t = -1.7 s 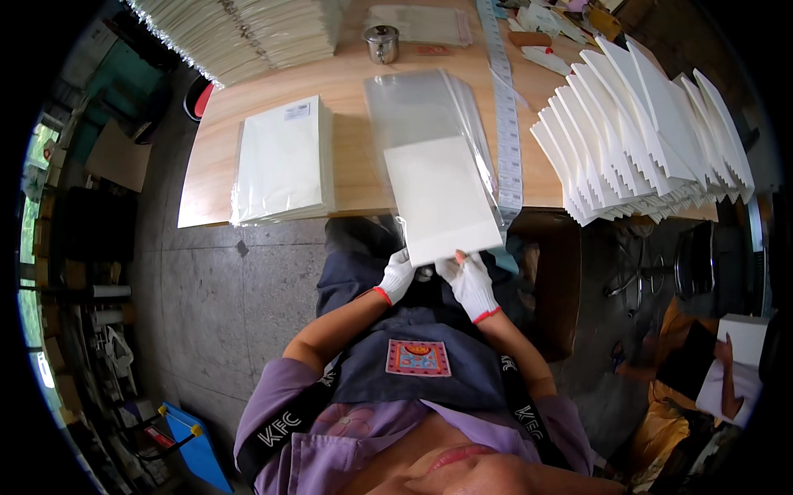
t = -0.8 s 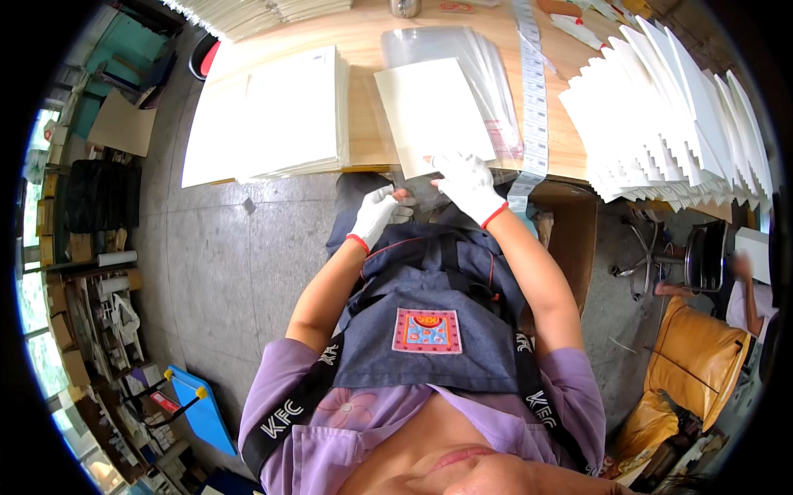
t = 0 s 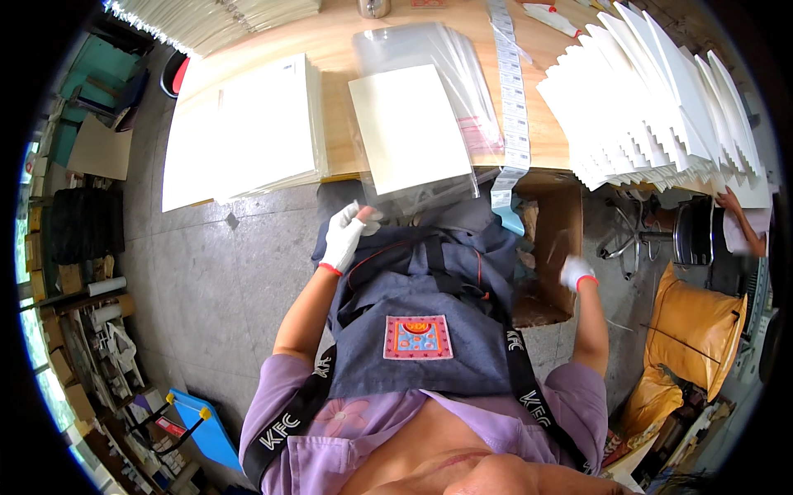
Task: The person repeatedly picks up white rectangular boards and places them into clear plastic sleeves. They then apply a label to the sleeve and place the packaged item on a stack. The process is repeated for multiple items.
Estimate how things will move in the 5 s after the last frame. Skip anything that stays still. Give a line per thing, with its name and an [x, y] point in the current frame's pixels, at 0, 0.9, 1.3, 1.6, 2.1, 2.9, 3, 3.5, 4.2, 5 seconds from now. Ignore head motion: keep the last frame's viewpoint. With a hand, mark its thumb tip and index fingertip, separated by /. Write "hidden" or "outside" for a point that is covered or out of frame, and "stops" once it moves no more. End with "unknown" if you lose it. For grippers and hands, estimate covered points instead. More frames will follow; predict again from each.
white rectangular board: [409, 127] [395, 137] [390, 139] [398, 137] [398, 137] [401, 169] [403, 176] [397, 175] [256, 132] [258, 130]
clear plastic sleeve: [410, 136] [395, 140] [390, 142] [397, 139] [397, 139] [400, 169] [401, 176] [396, 175] [256, 132] [258, 130]
small printed label: hidden hidden hidden hidden [528, 221] [431, 142] [421, 135] [414, 126] [272, 77] [275, 76]
long strip of labels: [513, 99] [513, 99] [508, 106] [505, 115] [523, 116] [515, 88] stops
white rectangular board: hidden hidden hidden hidden hidden hidden hidden hidden [674, 58] [680, 86]
left hand: [366, 212]/[368, 209] [354, 193]/[355, 190] [356, 208]/[362, 203] [451, 220]/[457, 217] [513, 208]/[517, 210] [366, 231]/[367, 229] [369, 238]/[372, 237] [362, 232]/[367, 225] [215, 193]/[214, 181] [407, 200]/[406, 168]
right hand: [567, 240]/[572, 242] [452, 169]/[460, 171] [523, 172]/[525, 169] [508, 196]/[516, 180] [540, 232]/[548, 225] [441, 130]/[440, 131] [432, 125]/[430, 126] [461, 139]/[472, 144] [303, 154]/[321, 170] [713, 168]/[701, 165]

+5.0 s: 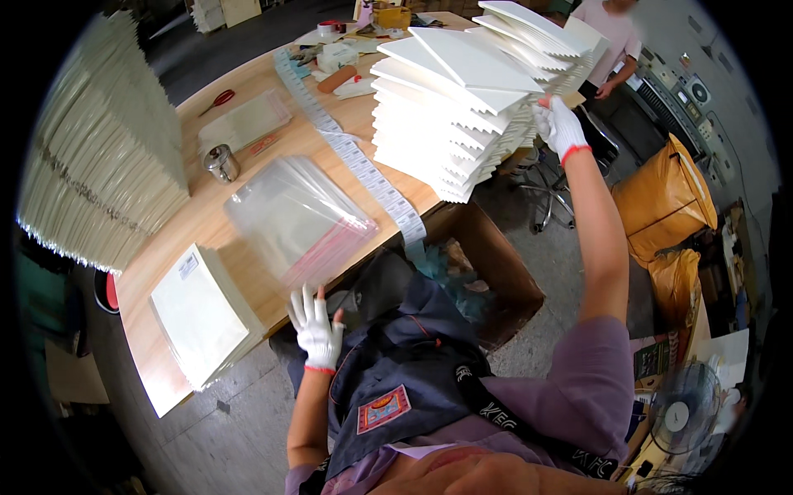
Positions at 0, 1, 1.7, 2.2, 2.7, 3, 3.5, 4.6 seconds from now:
white rectangular board: [477, 59] [468, 49] [354, 248] [378, 297] [361, 271] [354, 278] [347, 268] [308, 249]
clear plastic sleeve: [291, 223] [286, 229] [274, 228] [283, 228] [280, 231] [282, 237] [305, 242] [303, 246]
left hand: [337, 313]/[319, 290] [294, 287]/[294, 277] [295, 293]/[295, 282] [293, 296]/[293, 281] [293, 293]/[296, 278] [310, 299]/[279, 296] [358, 312]/[360, 306] [320, 320]/[328, 320]
right hand: [546, 93]/[536, 101] [548, 56]/[536, 46] [412, 243]/[409, 249] [433, 258]/[417, 250] [419, 266]/[412, 262] [416, 271]/[407, 269] [397, 281]/[391, 279] [331, 315]/[327, 307]

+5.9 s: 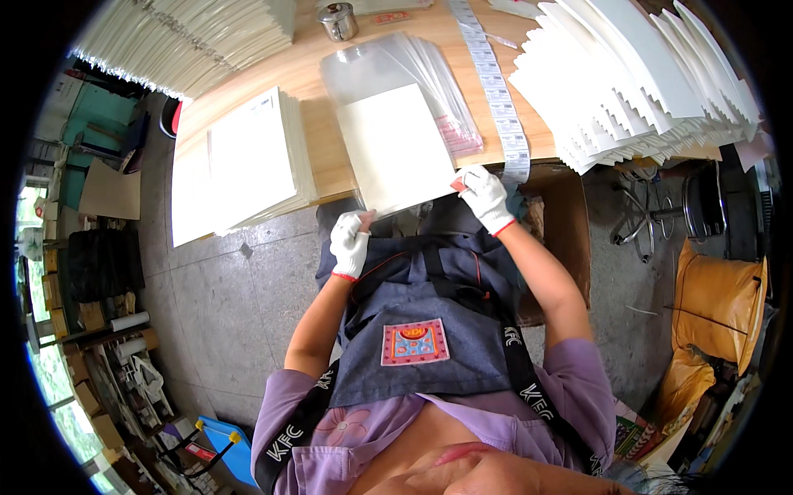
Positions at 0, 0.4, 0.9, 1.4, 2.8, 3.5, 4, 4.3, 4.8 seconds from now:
white rectangular board: [395, 148] [395, 151] [394, 152] [394, 152] [396, 195] [252, 158] stops
clear plastic sleeve: [393, 142] [394, 149] [394, 152] [394, 152] [396, 195] [252, 158] stops
small printed label: hidden hidden hidden [514, 212] [411, 147] [258, 109] stops
left hand: [371, 218]/[370, 213] [360, 204]/[362, 201] [446, 215]/[454, 211] [493, 202]/[494, 205] [369, 245]/[374, 237] [220, 216]/[220, 208] [327, 224]/[315, 215] [348, 217]/[338, 205] [345, 218]/[338, 208]
right hand: [456, 183]/[461, 181] [465, 170]/[465, 176] [514, 194]/[518, 187] [521, 229]/[533, 223] [465, 197]/[473, 194] [291, 176]/[308, 189] [439, 211]/[444, 198] [457, 212]/[470, 188] [461, 210]/[474, 190]

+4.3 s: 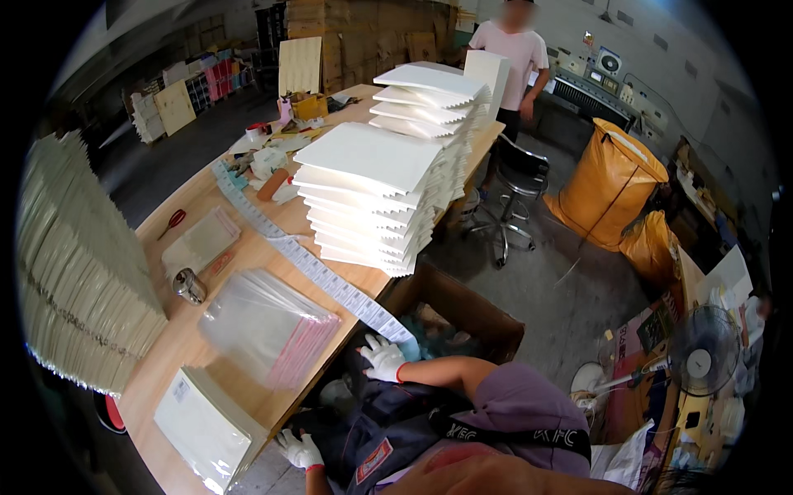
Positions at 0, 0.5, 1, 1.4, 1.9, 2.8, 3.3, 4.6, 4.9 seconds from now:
white rectangular board: [369, 155] [369, 155] [369, 155] [369, 155] [369, 155] [366, 150] [295, 262] [377, 368] [371, 366]
left hand: [302, 433]/[288, 429] [301, 435]/[290, 432] [301, 436]/[289, 433] [300, 437]/[290, 433] [301, 441]/[288, 437] [301, 438]/[289, 435] [294, 416]/[303, 397] [298, 378]/[284, 371] [290, 384]/[277, 372]
right hand: [368, 371]/[361, 349] [369, 367]/[365, 348] [369, 367]/[366, 348] [370, 366]/[366, 346] [405, 276]/[400, 282] [420, 155]/[413, 156] [377, 237]/[355, 223] [413, 332]/[400, 333] [413, 328]/[398, 331]

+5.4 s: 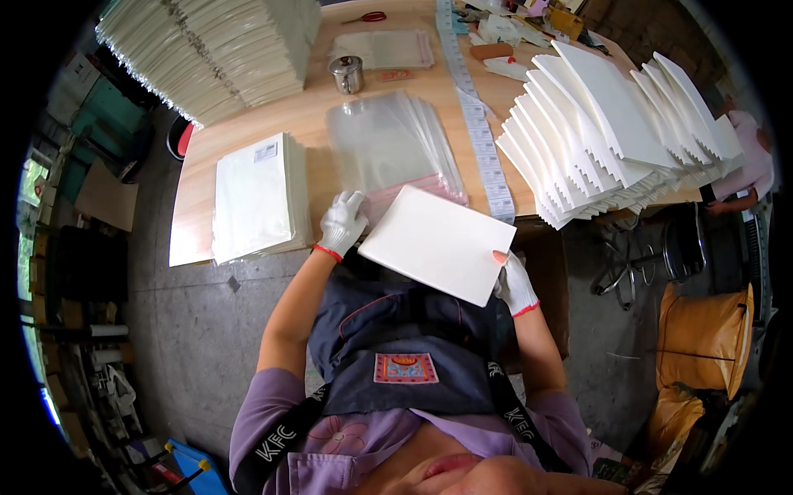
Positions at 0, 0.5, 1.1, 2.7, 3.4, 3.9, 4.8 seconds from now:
long strip of labels: [480, 134] [480, 134] [480, 134] [480, 134] [480, 134] [495, 165] [492, 174]
white rectangular board: [439, 244] [430, 231] [421, 214] [404, 194] [397, 201] stops
clear plastic sleeve: [384, 153] [383, 161] [400, 181] [401, 189] [394, 189] stops
left hand: [360, 213]/[362, 201] [374, 228]/[365, 206] [408, 276]/[414, 270] [360, 261]/[364, 259] [358, 251]/[357, 246] [386, 271]/[394, 269] [488, 254]/[488, 256]
right hand: [498, 252]/[485, 243] [478, 258]/[471, 253] [448, 263]/[439, 257] [532, 312]/[535, 310] [445, 234]/[451, 240] [502, 243]/[507, 235] [507, 274]/[515, 269]

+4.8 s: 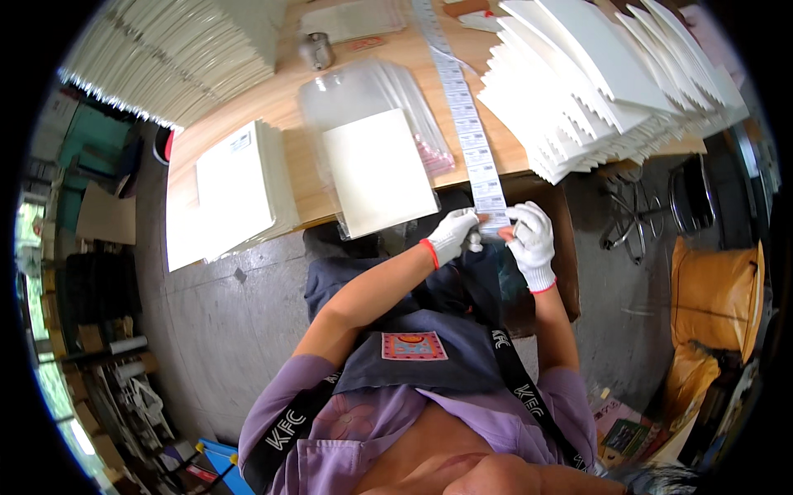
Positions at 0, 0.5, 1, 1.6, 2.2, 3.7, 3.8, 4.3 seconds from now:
long strip of labels: [468, 130] [445, 109] stops
white rectangular board: [379, 172] [376, 183] [377, 217] [297, 192] [232, 191] stops
clear plastic sleeve: [372, 158] [371, 171] [375, 212] [297, 192] [232, 191] stops
small printed label: [494, 229] [434, 217] [396, 168] [316, 137] [237, 142] stops
white rectangular board: hidden hidden [593, 39] [593, 39] [593, 39] [583, 36] [524, 73] [425, 198]
left hand: [481, 215]/[481, 217] [349, 237]/[349, 237] [341, 270]/[355, 270] [258, 262]/[263, 250] [214, 269]/[214, 259] [361, 194]/[362, 176] [353, 190]/[354, 173] [336, 176]/[341, 165]
right hand: [502, 235]/[510, 229] [445, 212]/[444, 209] [399, 160]/[404, 152] [359, 220]/[358, 223] [347, 181]/[347, 191] [657, 102]/[638, 90] [621, 131]/[602, 119] [477, 229]/[470, 214]

